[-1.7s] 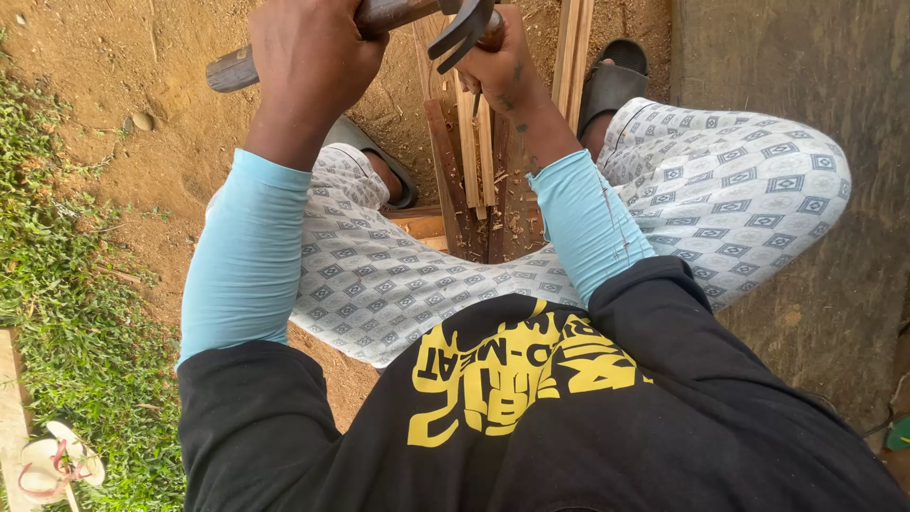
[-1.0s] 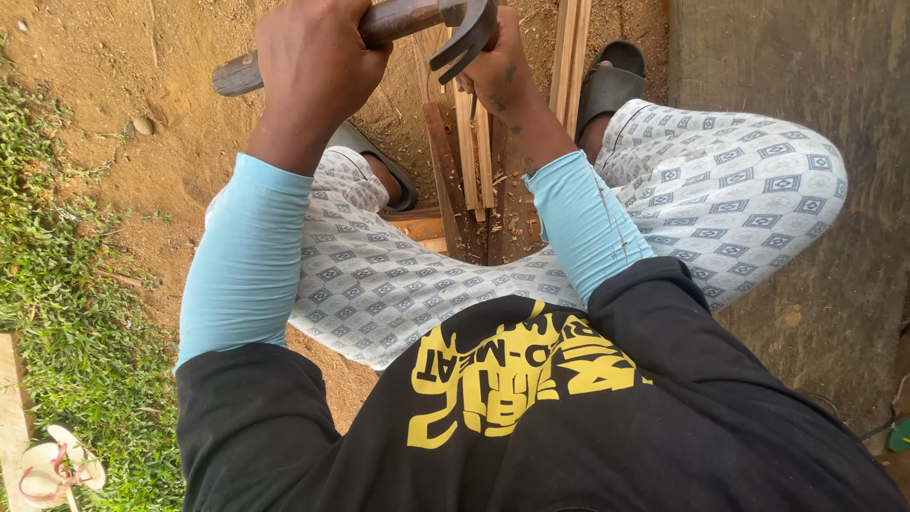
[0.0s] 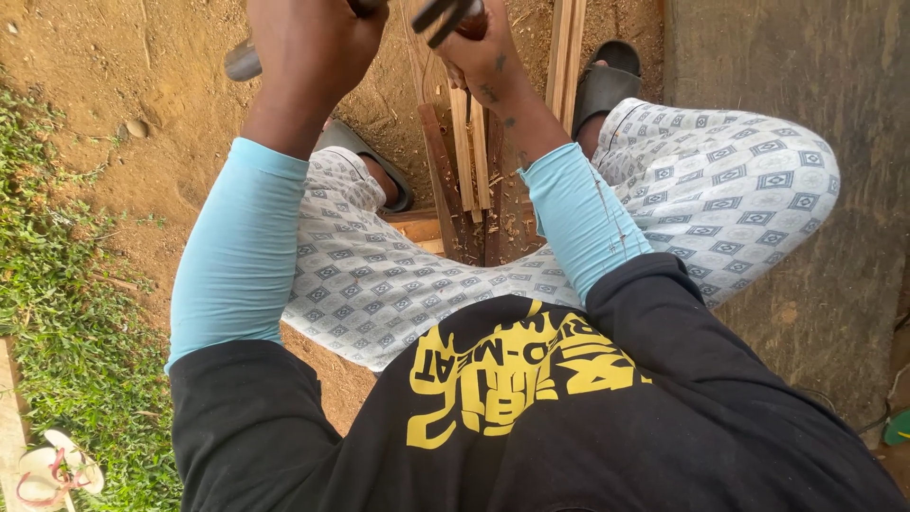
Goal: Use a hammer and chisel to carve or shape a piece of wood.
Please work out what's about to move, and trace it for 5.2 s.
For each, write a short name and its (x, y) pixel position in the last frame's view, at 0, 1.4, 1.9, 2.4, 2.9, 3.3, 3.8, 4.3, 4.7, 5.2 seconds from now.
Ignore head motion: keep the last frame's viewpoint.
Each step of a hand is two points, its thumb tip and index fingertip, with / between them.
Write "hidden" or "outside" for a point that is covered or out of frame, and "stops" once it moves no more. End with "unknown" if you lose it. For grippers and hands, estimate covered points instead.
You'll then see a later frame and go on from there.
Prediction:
claw hammer: (347, 11) (361, 15) (370, 23) (371, 25) (370, 26) (367, 25) (356, 14) (345, 5) (378, 24) (355, 24)
wooden-handled chisel: (471, 51) (490, 50) (488, 59) (484, 65) (483, 66) (479, 64) (475, 41) (472, 38) (477, 51) (484, 69)
left hand: (366, 3)/(353, 12) (372, 17)/(361, 10) (380, 24)/(374, 9) (384, 28)/(378, 8) (385, 26)/(379, 15) (382, 28)/(375, 16) unknown
right hand: (432, 35)/(443, 41) (466, 42)/(467, 20) (460, 42)/(467, 46) (454, 41)/(462, 58) (457, 41)/(462, 23) (449, 41)/(461, 16) (439, 34)/(458, 39) (436, 28)/(449, 20) (431, 45)/(451, 35) (444, 60)/(448, 70)

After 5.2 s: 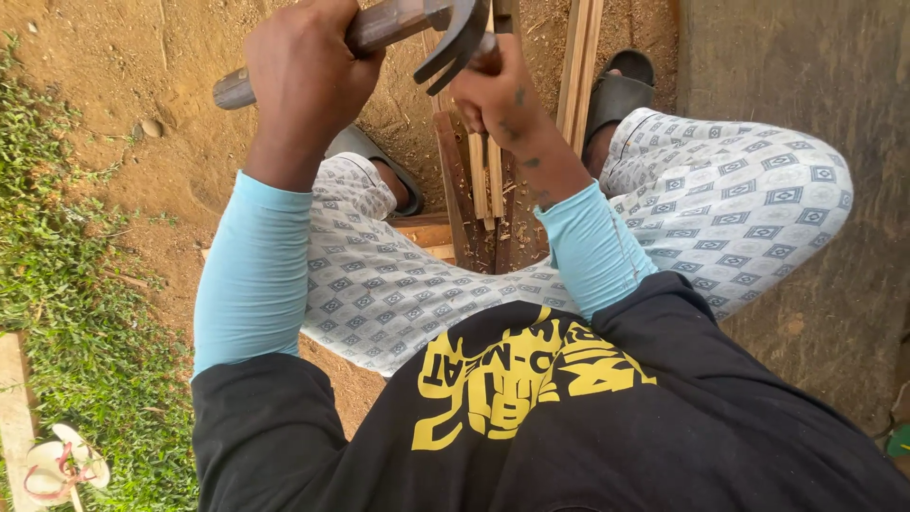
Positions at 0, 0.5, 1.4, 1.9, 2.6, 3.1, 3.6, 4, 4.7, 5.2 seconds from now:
claw hammer: (358, 36) (359, 32) (354, 26) (367, 29) (383, 32) (378, 31) (363, 27) (371, 31) (372, 38) (361, 43)
wooden-handled chisel: (485, 80) (488, 65) (474, 57) (470, 50) hidden hidden (493, 60) (489, 64) (485, 65) (474, 68)
right hand: (445, 71)/(449, 80) (456, 43)/(459, 42) (438, 32)/(446, 28) (437, 34)/(458, 41) (457, 39)/(455, 40) (454, 67)/(462, 73) (471, 33)/(477, 16) (458, 37)/(461, 50) (454, 43)/(456, 40) (439, 52)/(444, 55)

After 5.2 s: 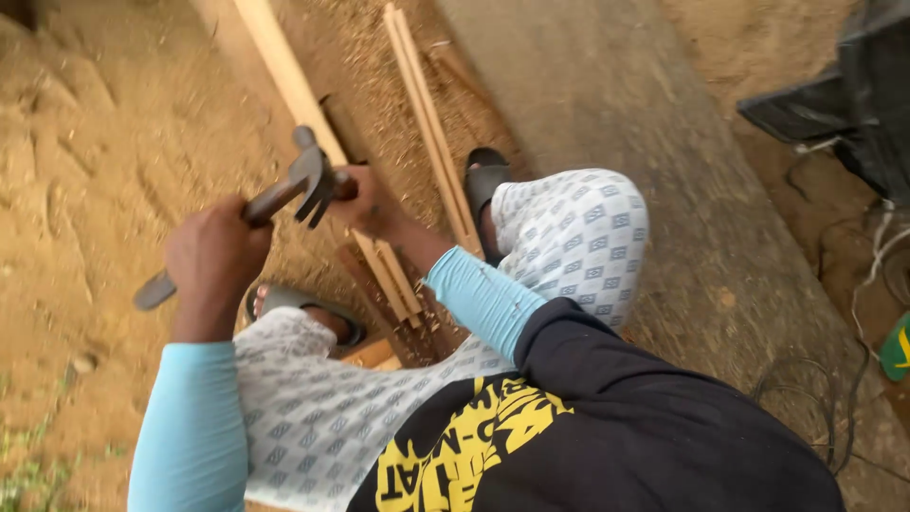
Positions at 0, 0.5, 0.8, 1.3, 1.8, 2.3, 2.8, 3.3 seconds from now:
claw hammer: (249, 218) (242, 226) (231, 221) (228, 216) (231, 196) (247, 207) (214, 200) (227, 202)
wooden-handled chisel: (353, 203) (353, 223) (354, 228) (358, 242) (351, 265) (370, 235) (335, 194) (320, 195)
left hand: (264, 217)/(249, 221) (261, 231)/(246, 232) (254, 223)/(238, 226) (246, 219)/(236, 226) (255, 200)/(243, 195) (263, 207)/(256, 204) (236, 198)/(223, 192) (243, 201)/(227, 205)
right hand: (319, 201)/(325, 202) (316, 216)/(325, 214) (321, 223)/(334, 221) (325, 243)/(344, 240) (320, 265)/(339, 267) (335, 236)/(361, 237) (299, 188)/(319, 193) (278, 191)/(297, 201)

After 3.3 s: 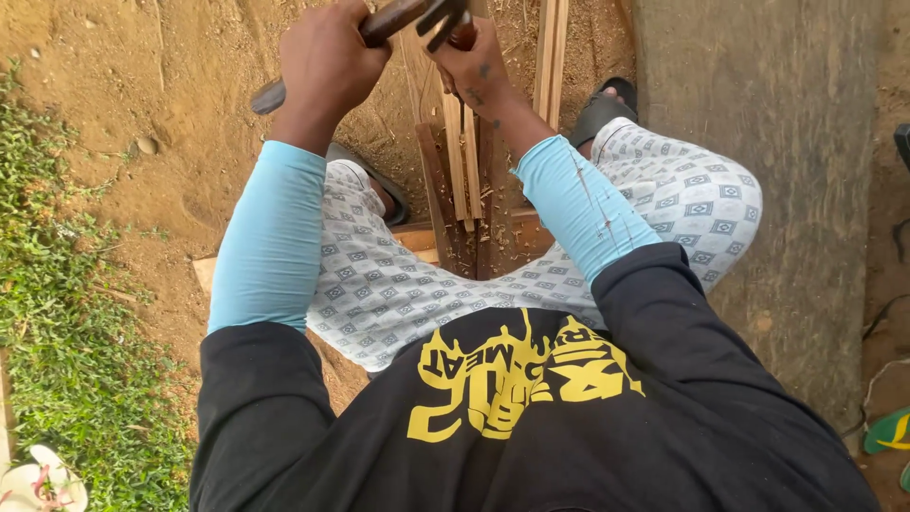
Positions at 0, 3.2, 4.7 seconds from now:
claw hammer: (367, 33) (345, 35) hidden
wooden-handled chisel: (462, 60) (484, 94) (472, 92)
left hand: (383, 38)/(365, 37) (366, 25)/(351, 37) unknown
right hand: (422, 39)/(435, 58) (455, 74)/(472, 92) (443, 72)/(459, 83)

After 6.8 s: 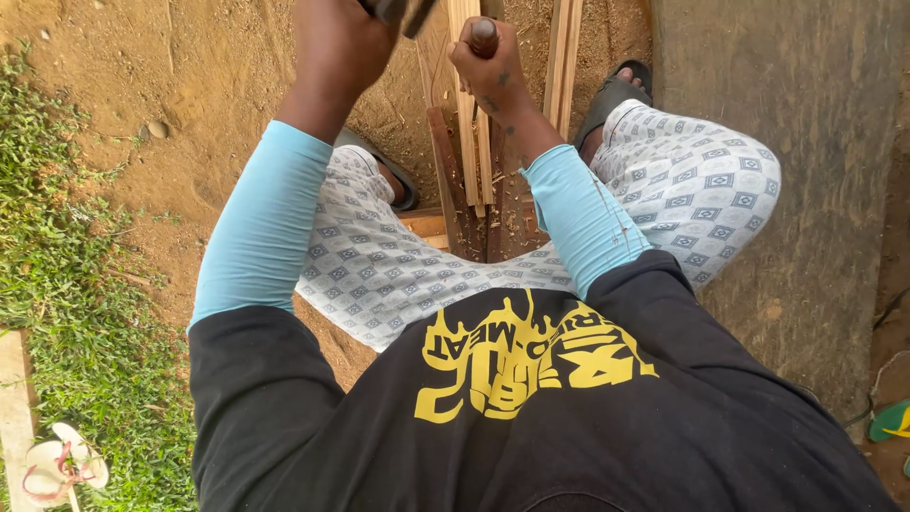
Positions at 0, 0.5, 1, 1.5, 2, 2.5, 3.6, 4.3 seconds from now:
claw hammer: (378, 7) (366, 14) (384, 27) (386, 29) (388, 35) (392, 41) stops
wooden-handled chisel: (481, 63) (503, 93) (496, 67) (491, 68) (488, 68) (484, 73) stops
left hand: outside/(388, 3) (386, 15)/outside (397, 28)/(387, 20) (399, 32)/(385, 32) (402, 32)/(386, 31) (403, 34)/(387, 34) (403, 41)/(388, 45) (404, 41)/(388, 45)
right hand: (448, 44)/(462, 59) (473, 98)/(486, 105) (472, 48)/(472, 53) (470, 49)/(485, 27) (467, 52)/(484, 28) (457, 51)/(474, 39) stops

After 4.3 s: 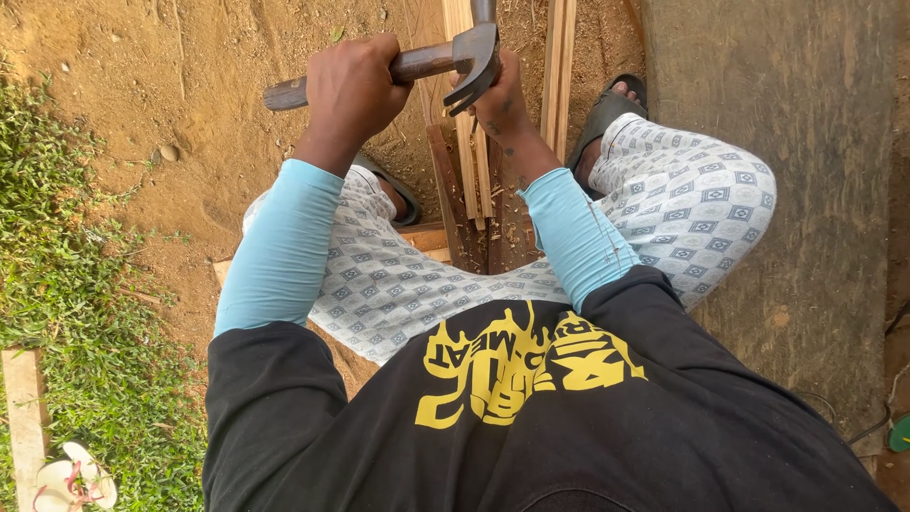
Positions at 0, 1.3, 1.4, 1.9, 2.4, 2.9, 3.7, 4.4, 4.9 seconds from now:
claw hammer: (394, 68) (394, 67) (390, 68) (379, 61) (360, 39) (362, 26) (347, 35) (352, 48) (382, 51)
wooden-handled chisel: (483, 94) (483, 93) (484, 94) (478, 92) (474, 84) (471, 83) (491, 82) (484, 82) (480, 74)
left hand: (406, 65)/(392, 70) (406, 67)/(392, 70) (401, 64)/(388, 67) (399, 55)/(374, 64) (380, 45)/(364, 43) (383, 21)/(377, 21) (363, 37)/(349, 34) (369, 47)/(352, 50) (398, 52)/(383, 53)
right hand: (457, 73)/(472, 61) (456, 69)/(467, 66) (453, 69)/(462, 73) (451, 66)/(451, 81) (443, 68)/(455, 82) (444, 66)/(456, 79) (465, 67)/(479, 81) (458, 64)/(472, 76) (446, 52)/(454, 70)

